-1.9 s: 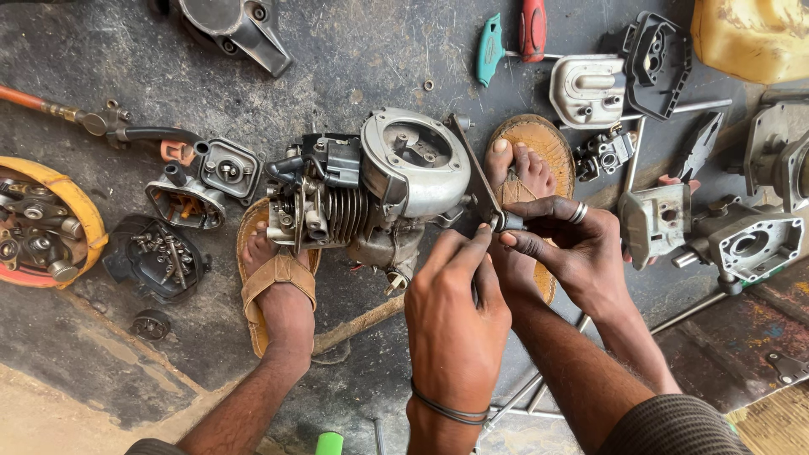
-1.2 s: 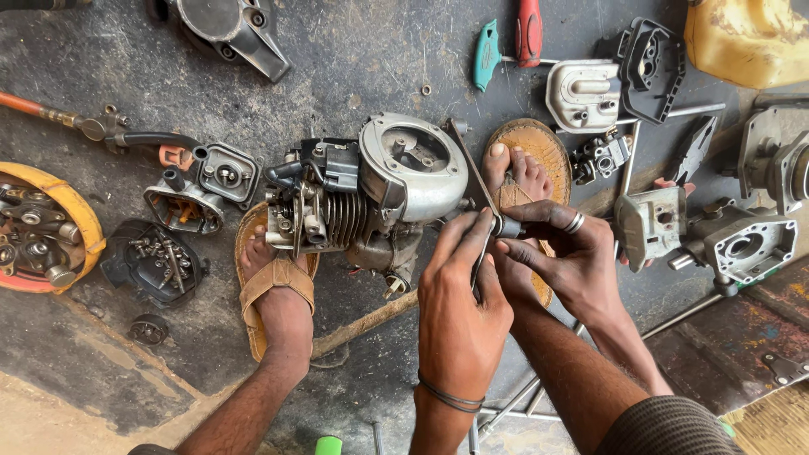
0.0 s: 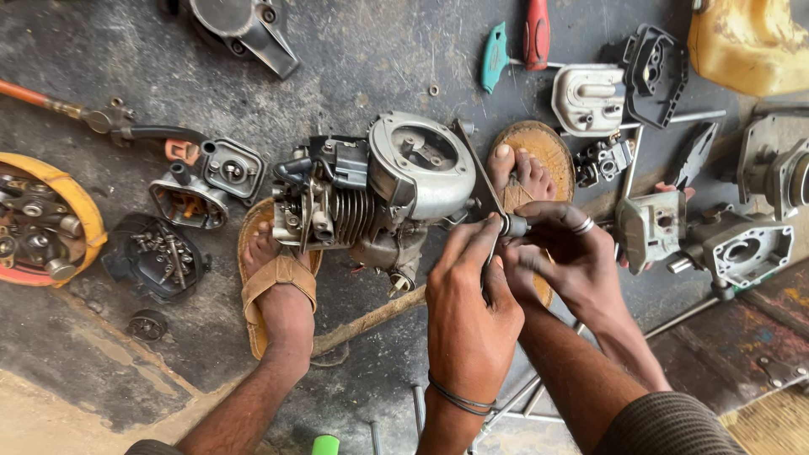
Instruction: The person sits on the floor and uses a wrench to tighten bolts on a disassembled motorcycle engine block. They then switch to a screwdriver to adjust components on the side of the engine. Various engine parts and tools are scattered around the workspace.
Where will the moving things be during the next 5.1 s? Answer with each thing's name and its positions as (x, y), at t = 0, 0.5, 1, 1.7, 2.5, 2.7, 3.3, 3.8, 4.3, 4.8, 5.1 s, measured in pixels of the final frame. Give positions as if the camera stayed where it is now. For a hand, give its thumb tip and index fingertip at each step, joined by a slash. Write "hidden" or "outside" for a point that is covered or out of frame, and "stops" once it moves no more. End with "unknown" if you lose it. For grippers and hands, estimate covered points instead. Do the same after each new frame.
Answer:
small steel wrench: (489, 260) (490, 268) hidden hidden (492, 267) (495, 275) (495, 288) (495, 272) (492, 270) stops
left hand: (491, 258)/(495, 217) (494, 261)/(493, 218) (510, 272)/(484, 219) (516, 268)/(485, 224) (510, 272)/(483, 231) (511, 267)/(488, 233) (504, 275)/(482, 228) (506, 260)/(487, 224) (509, 263)/(477, 254) (504, 262)/(485, 282) (500, 257)/(481, 284)
right hand: (519, 246)/(522, 215) (523, 198)/(511, 229) (511, 218)/(504, 235) (510, 223)/(506, 218) (498, 238)/(495, 213) (499, 228)/(494, 215) (511, 212)/(506, 227) (504, 242)/(499, 219) (503, 226)/(494, 211) (502, 216)/(498, 231) (508, 211)/(490, 222)

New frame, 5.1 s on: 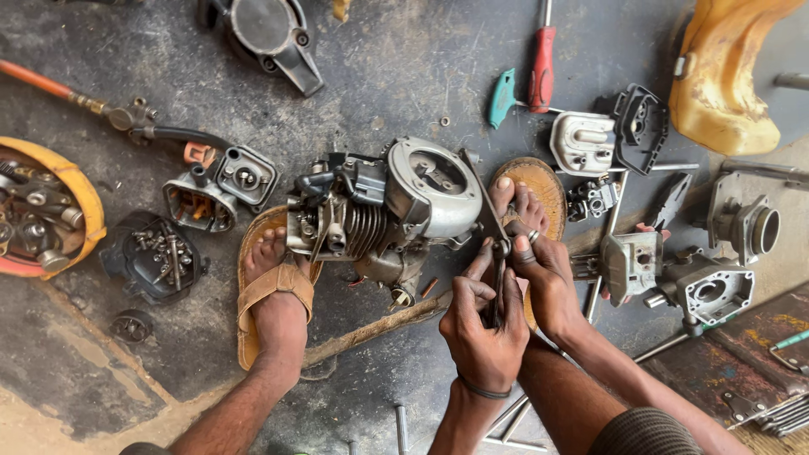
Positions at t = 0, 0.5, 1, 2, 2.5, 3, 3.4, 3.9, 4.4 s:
small steel wrench: (501, 281) (490, 265) (490, 270) (506, 292) (506, 285) (506, 278) (502, 283) (496, 264) (489, 263)
left hand: (509, 274)/(491, 298) (496, 262)/(484, 243) (498, 276)/(491, 265) (512, 289)/(511, 285) (512, 283)/(512, 281) (511, 288)/(506, 279) (511, 278)/(503, 279) (504, 269)/(499, 269) (497, 264)/(490, 255)
right hand: (517, 234)/(497, 244) (516, 235)/(498, 244) (527, 238)/(505, 245) (526, 233)/(519, 271) (526, 231)/(518, 270) (525, 229)/(514, 269) (525, 232)/(511, 256) (519, 228)/(513, 263) (519, 226)/(510, 251)

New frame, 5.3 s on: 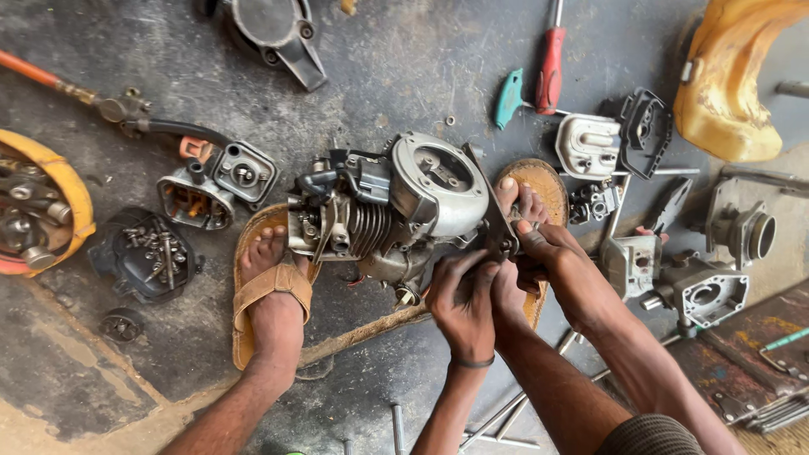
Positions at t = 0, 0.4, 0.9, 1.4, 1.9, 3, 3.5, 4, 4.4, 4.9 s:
small steel wrench: (497, 258) (502, 270) (507, 273) (518, 271) (516, 257) (518, 246) (524, 239) (511, 249) (498, 247) (496, 249)
left hand: (488, 264)/(481, 253) (496, 293)/(493, 268) (511, 292)/(506, 270) (522, 276)/(515, 270) (516, 262)/(495, 258) (511, 287)/(503, 277) (527, 275)/(520, 282) (518, 292)/(500, 252) (490, 256)/(491, 233) (486, 261)/(484, 247)

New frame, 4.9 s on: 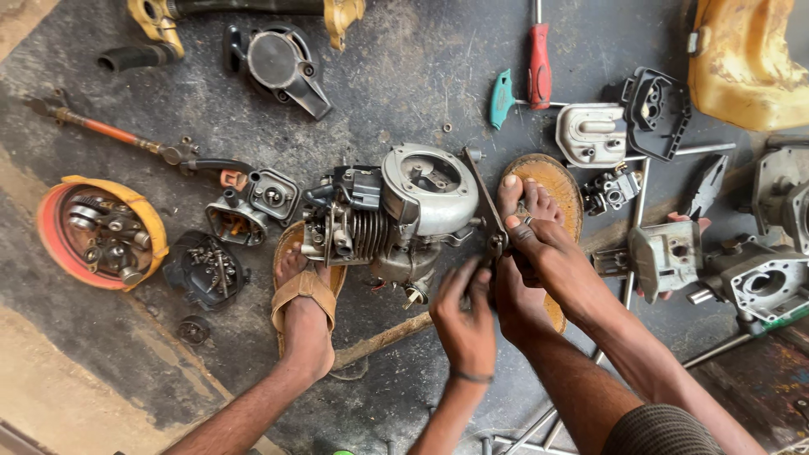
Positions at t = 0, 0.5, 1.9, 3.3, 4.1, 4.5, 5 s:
small steel wrench: (490, 258) (483, 277) (502, 253) (489, 258) (501, 265) (502, 252) (507, 255)
left hand: (480, 270)/(479, 257) (481, 300)/(472, 278) (514, 296)/(494, 254) (475, 275)/(480, 265) (492, 293)/(491, 276) (497, 274)/(496, 268) (510, 265)/(504, 264)

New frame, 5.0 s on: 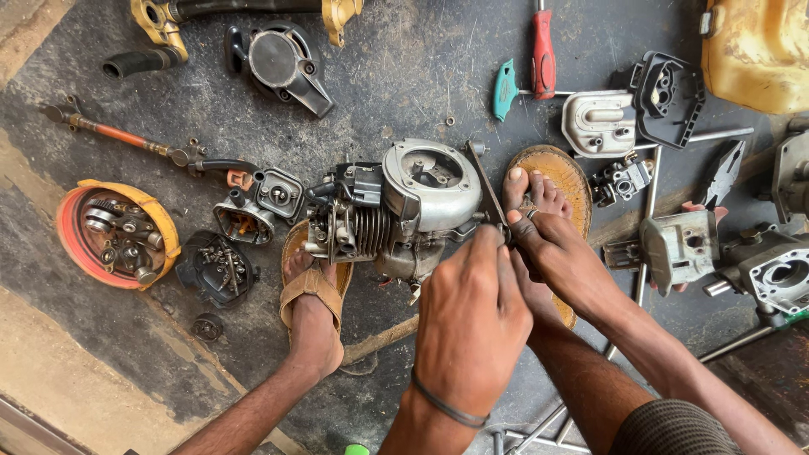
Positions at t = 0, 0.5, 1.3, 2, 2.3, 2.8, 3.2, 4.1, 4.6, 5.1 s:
small steel wrench: (504, 248) (509, 251) (492, 271) (489, 242) (490, 235) (485, 235) (481, 260) (496, 252) stops
left hand: (506, 258)/(501, 257) (541, 304)/(523, 248) (494, 303)/(499, 282) (476, 257)/(479, 229) (470, 242)/(474, 220) (479, 247)/(477, 231) (475, 290)/(471, 272) (495, 287)/(488, 263) (507, 292)/(494, 259) (510, 299)/(496, 261)
right hand: (520, 223)/(529, 247) (521, 223)/(530, 246) (514, 219)/(522, 252) (514, 217)/(523, 250) (510, 218)/(518, 251) (510, 219)/(517, 253) (508, 221)/(520, 250) (511, 225)/(516, 240) (510, 227)/(515, 243) (510, 226)/(508, 232)

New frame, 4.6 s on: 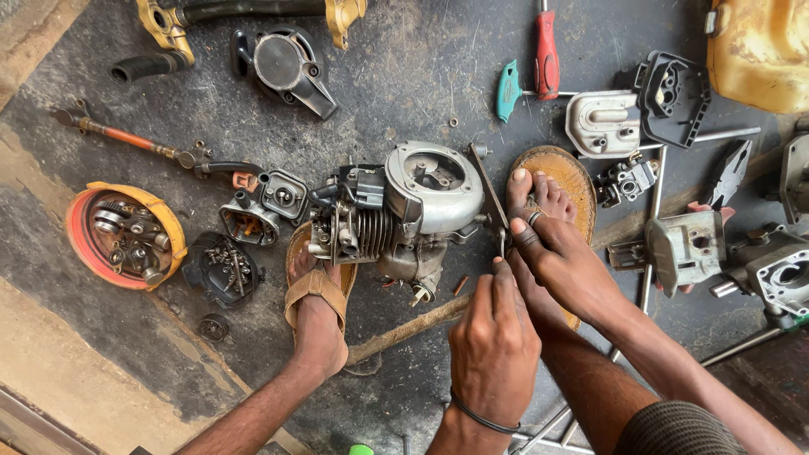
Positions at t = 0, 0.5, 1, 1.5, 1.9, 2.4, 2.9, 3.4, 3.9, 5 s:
small steel wrench: (502, 249) (505, 249) (511, 255) (510, 255) (493, 263) (504, 253) (503, 248) (512, 249) stops
left hand: (512, 292)/(500, 258) (515, 298)/(502, 260) (520, 282)/(515, 269) (537, 285)/(520, 266) (500, 277)/(494, 257) (501, 289)/(488, 258) (517, 300)/(490, 251) (553, 325)/(502, 254) (545, 302)/(507, 247) (512, 282)/(503, 247)
right hand: (516, 225)/(520, 241) (515, 224)/(513, 230) (517, 224)/(513, 223) (514, 223)/(519, 236) (516, 224)/(516, 226) (514, 224)/(517, 237) (517, 229)/(516, 229) (518, 228)/(513, 230) (522, 226)/(521, 246) (528, 219)/(533, 257)

